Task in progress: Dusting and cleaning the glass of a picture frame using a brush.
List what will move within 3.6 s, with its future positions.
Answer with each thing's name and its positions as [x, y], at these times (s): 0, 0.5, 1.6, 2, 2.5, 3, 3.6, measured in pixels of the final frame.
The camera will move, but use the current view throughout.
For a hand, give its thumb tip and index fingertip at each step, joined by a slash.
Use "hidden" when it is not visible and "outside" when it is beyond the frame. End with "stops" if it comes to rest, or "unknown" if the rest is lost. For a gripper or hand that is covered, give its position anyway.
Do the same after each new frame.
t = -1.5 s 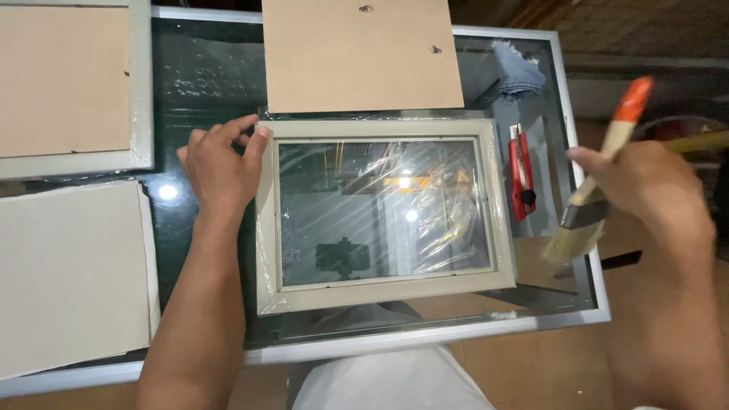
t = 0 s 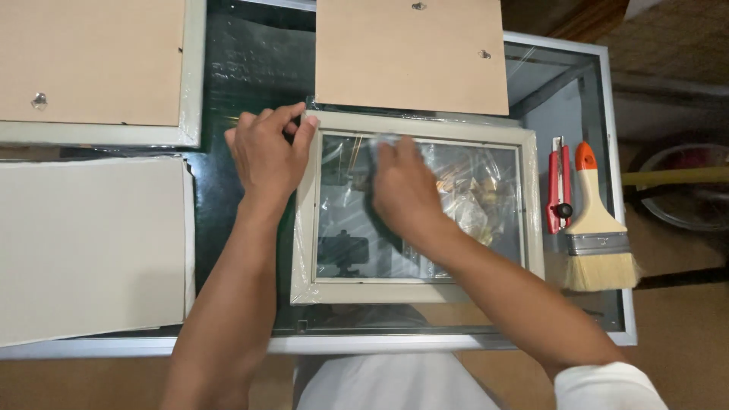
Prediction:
small blue denim cloth: [387, 148] [451, 157] [327, 253] [504, 249] [480, 248] [457, 246] hidden
right hand: [383, 171]/[383, 154] [461, 173]/[458, 157] [341, 269]/[323, 264] [525, 256]/[507, 257] [326, 278]/[322, 267] [482, 265]/[452, 259] [330, 262]/[315, 255]

